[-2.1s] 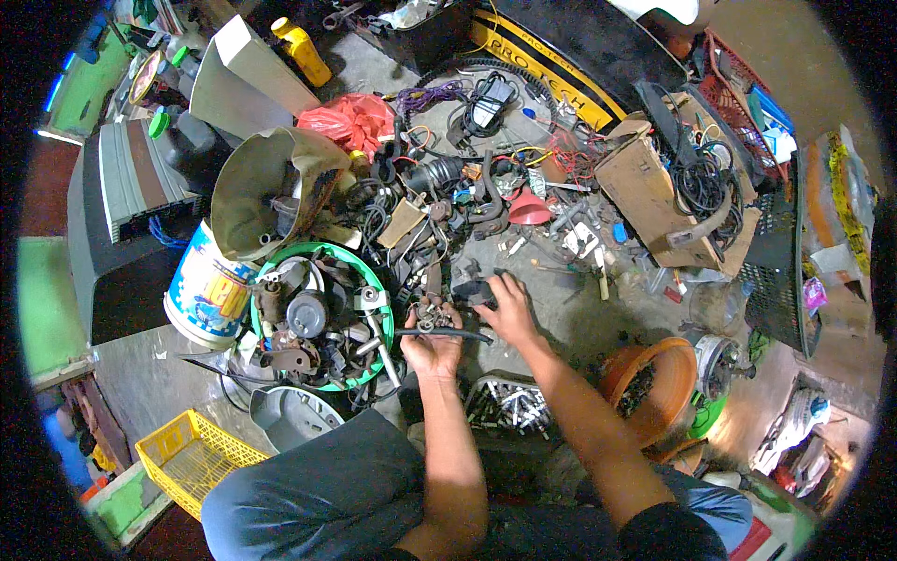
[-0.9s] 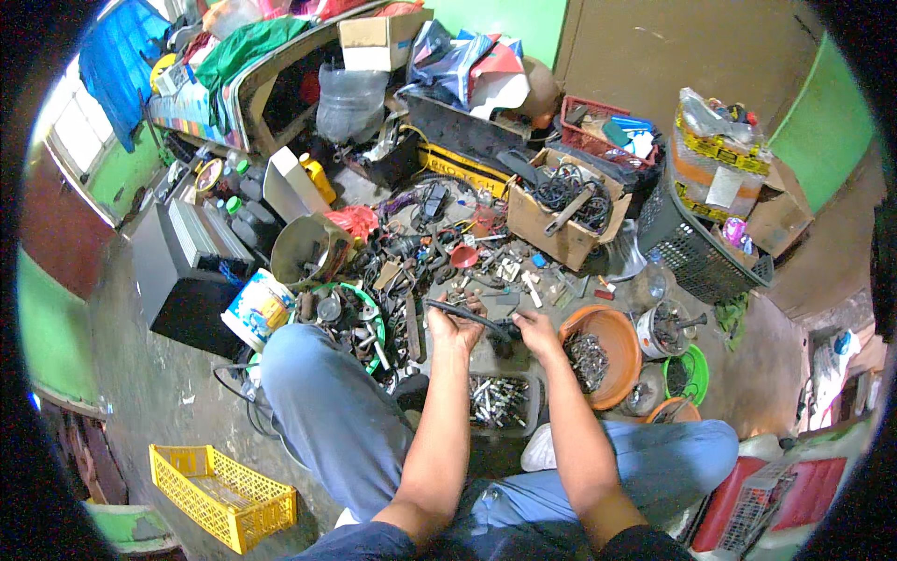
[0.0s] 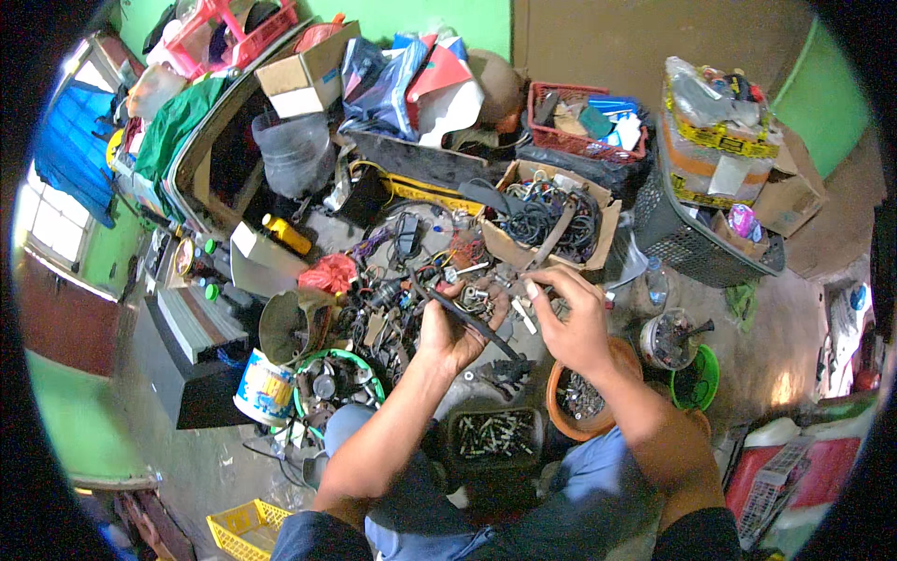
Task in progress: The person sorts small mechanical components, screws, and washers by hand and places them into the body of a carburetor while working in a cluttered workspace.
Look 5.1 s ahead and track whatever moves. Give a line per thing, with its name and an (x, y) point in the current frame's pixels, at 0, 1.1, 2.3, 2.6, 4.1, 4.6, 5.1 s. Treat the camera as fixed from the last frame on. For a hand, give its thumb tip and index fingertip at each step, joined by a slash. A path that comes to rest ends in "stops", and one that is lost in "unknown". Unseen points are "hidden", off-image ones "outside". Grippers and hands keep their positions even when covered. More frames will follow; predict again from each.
black rubber hose: (469, 321) (537, 418) (561, 379) (563, 368) (576, 420) stops
handful of screws, washers and small metal parts: (474, 300) (541, 404) (570, 364) (571, 353) (588, 410) stops
left hand: (459, 283)/(479, 278) (521, 383)/(560, 373) (558, 346)/(587, 339) (562, 336)/(590, 326) (586, 383)/(608, 390) stops
right hand: (535, 287)/(533, 278) (569, 442)/(575, 421) (653, 394)/(664, 383) (669, 396)/(680, 388) (611, 428)/(609, 410) (605, 424)/(604, 410) (608, 421)/(610, 411)

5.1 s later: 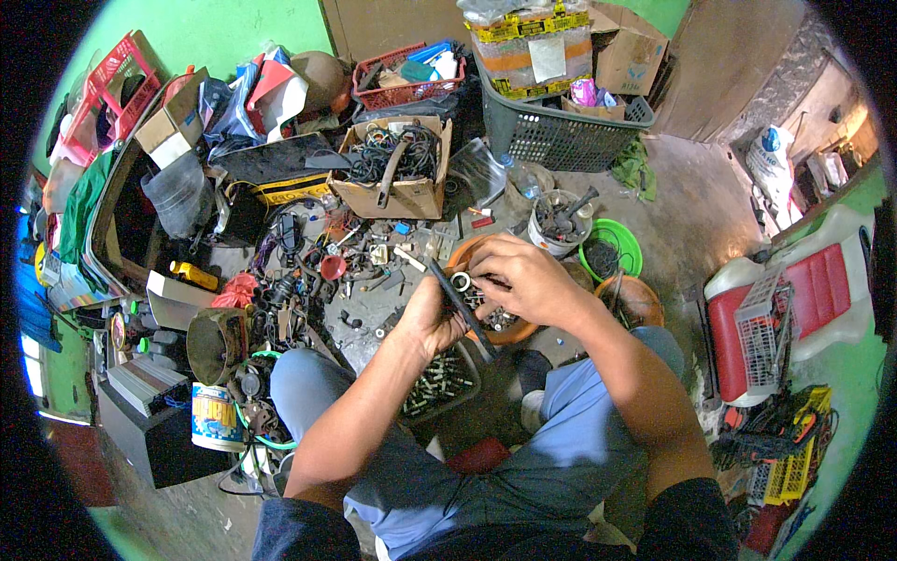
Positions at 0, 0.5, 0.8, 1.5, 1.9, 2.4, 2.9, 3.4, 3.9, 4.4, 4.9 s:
black rubber hose: (461, 306) (454, 301) (459, 302) (496, 312) (476, 288) (552, 192) (561, 201) (563, 208) hidden hidden hidden
handful of screws, washers and small metal parts: (467, 288) (459, 282) (462, 283) (498, 293) (473, 273) (461, 254) (470, 252) (467, 251) (465, 249) (452, 259) (452, 276)
left hand: (457, 265)/(478, 261) (449, 255)/(487, 252) (452, 261)/(487, 259) (488, 272)/(516, 269) (460, 254)/(484, 243) (448, 235)/(471, 220) (457, 231)/(482, 216) (454, 232)/(477, 218) (453, 229)/(476, 217) (438, 235)/(463, 223) (435, 251)/(464, 241)
right hand: (484, 283)/(481, 273) (508, 237)/(510, 224) (557, 233)/(560, 222) (594, 276)/(599, 265) (521, 323)/(527, 312) (598, 214)/(596, 208) (574, 199)/(574, 197) (568, 212)/(571, 213) (568, 211)/(573, 208) (572, 227)/(571, 209) (544, 201)/(547, 179)

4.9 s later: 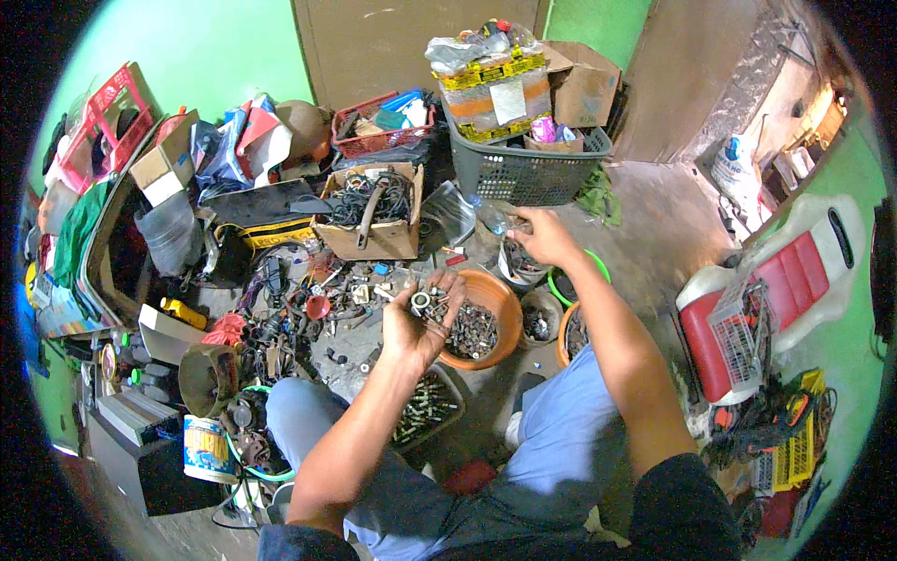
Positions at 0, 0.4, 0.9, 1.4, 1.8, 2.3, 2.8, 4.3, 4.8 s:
handful of screws, washers and small metal parts: (429, 304) (435, 309) (459, 308) (470, 311) (457, 307) (440, 305) (428, 310) (433, 307) (436, 305)
left hand: (413, 283)/(438, 273) (420, 290)/(450, 276) (447, 284)/(473, 274) (456, 288)/(480, 281) (445, 283)/(479, 276) (430, 280)/(459, 270) (416, 292)/(446, 272) (422, 292)/(449, 274) (423, 289)/(448, 278)
right hand: (510, 233)/(511, 214) (495, 255)/(489, 240) (487, 303)/(473, 289) (495, 305)/(490, 285) (513, 278)/(515, 264) (506, 281)/(505, 269) (487, 293)/(483, 279) (462, 301)/(458, 283) (464, 286)/(462, 275)

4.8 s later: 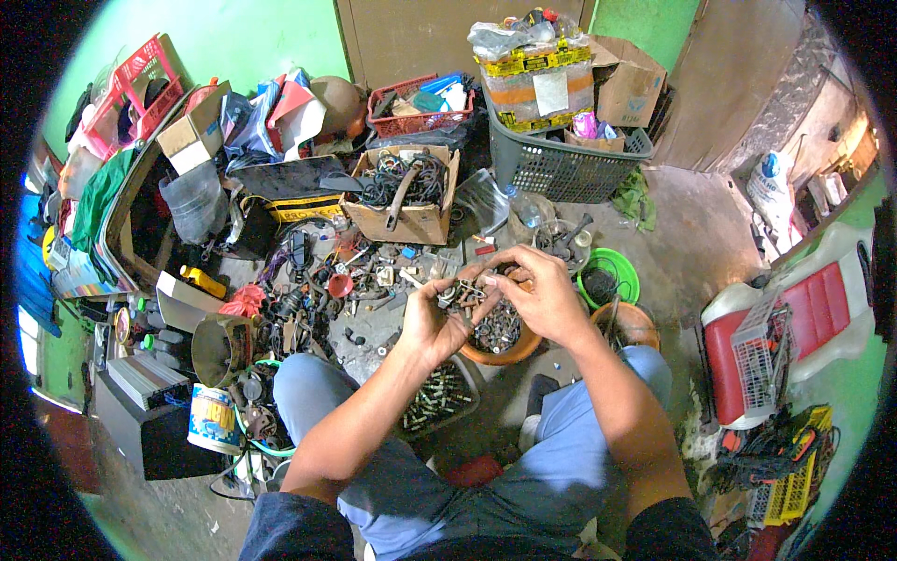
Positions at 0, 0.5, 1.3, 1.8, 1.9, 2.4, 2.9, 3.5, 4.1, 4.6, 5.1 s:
left hand: (449, 279)/(476, 269) (447, 276)/(477, 262) (446, 276)/(476, 259) (445, 277)/(472, 259) (446, 276)/(472, 259) (446, 277)/(474, 261) (445, 276)/(474, 259) (471, 278)/(499, 265) (469, 275)/(498, 265) (461, 275)/(493, 262) (460, 278)/(487, 265)
right hand: (492, 280)/(491, 269) (500, 278)/(503, 259) (479, 314)/(481, 300) (485, 302)/(484, 290) (487, 297)/(486, 287) (517, 256)/(503, 257) (557, 260)/(552, 238) (590, 285)/(587, 283) (532, 296)/(536, 283) (503, 295)/(497, 280) (491, 298)/(484, 283)

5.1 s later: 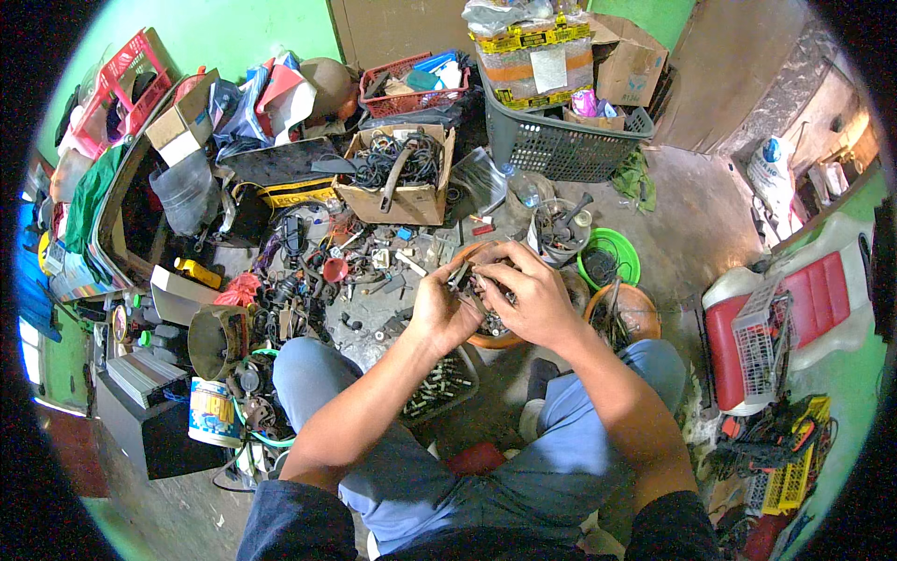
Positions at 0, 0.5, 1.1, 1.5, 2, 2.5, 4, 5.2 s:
left hand: (457, 261)/(485, 247) (462, 267)/(490, 254) (465, 264)/(485, 261) (470, 270)/(492, 265) (470, 273)/(490, 267) (467, 272)/(489, 266) (461, 262)/(483, 256) (458, 260)/(488, 247)
right hand: (489, 282)/(483, 266) (484, 293)/(484, 279) (486, 295)/(488, 277) (488, 296)/(489, 280) (491, 300)/(489, 276) (486, 300)/(487, 278) (484, 277)/(483, 267) (503, 266)/(508, 254)

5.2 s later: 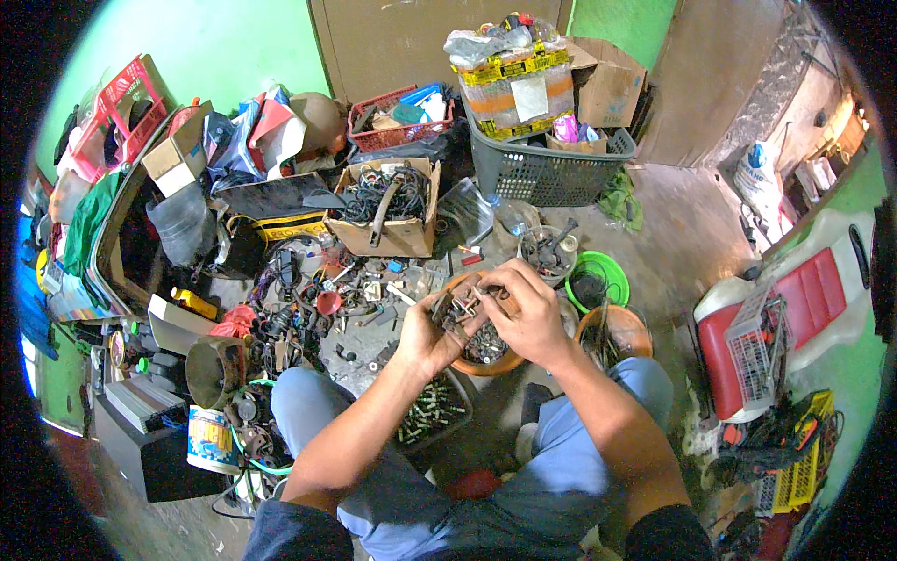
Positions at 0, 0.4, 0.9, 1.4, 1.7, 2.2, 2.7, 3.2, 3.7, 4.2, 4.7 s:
right hand: (485, 297)/(489, 284) (514, 284)/(518, 276) (504, 299)/(508, 293) (484, 309)/(484, 294) (485, 304)/(485, 283) (497, 296)/(496, 278) (500, 302)/(497, 287) (488, 312)/(486, 297) (488, 312)/(488, 300) (495, 306)/(495, 288) (557, 249)/(559, 238)

